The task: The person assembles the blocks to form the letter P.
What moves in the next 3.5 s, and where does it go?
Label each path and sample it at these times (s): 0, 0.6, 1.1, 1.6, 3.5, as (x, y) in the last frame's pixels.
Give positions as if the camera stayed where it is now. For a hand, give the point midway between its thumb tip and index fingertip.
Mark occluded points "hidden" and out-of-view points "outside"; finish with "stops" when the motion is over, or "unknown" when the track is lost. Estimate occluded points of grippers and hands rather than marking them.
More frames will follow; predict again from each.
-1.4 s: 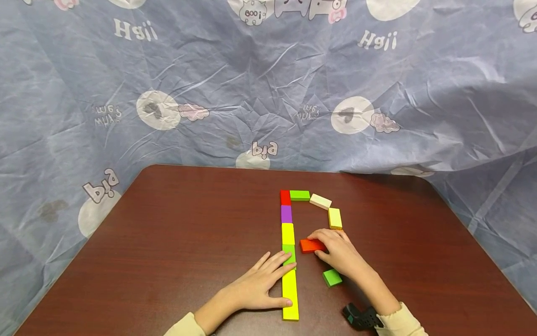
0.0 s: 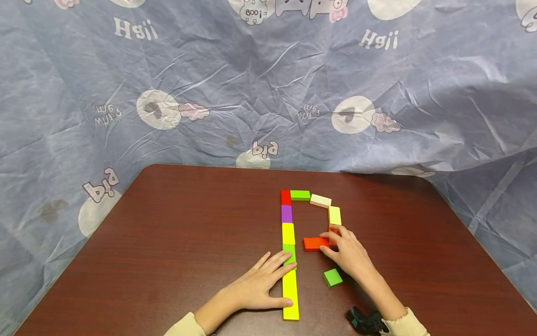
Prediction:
small green square block: (333, 277) (333, 277) (333, 277) (327, 263) (301, 242)
right hand: (327, 242) (333, 239) (334, 248) (328, 266) (345, 229)

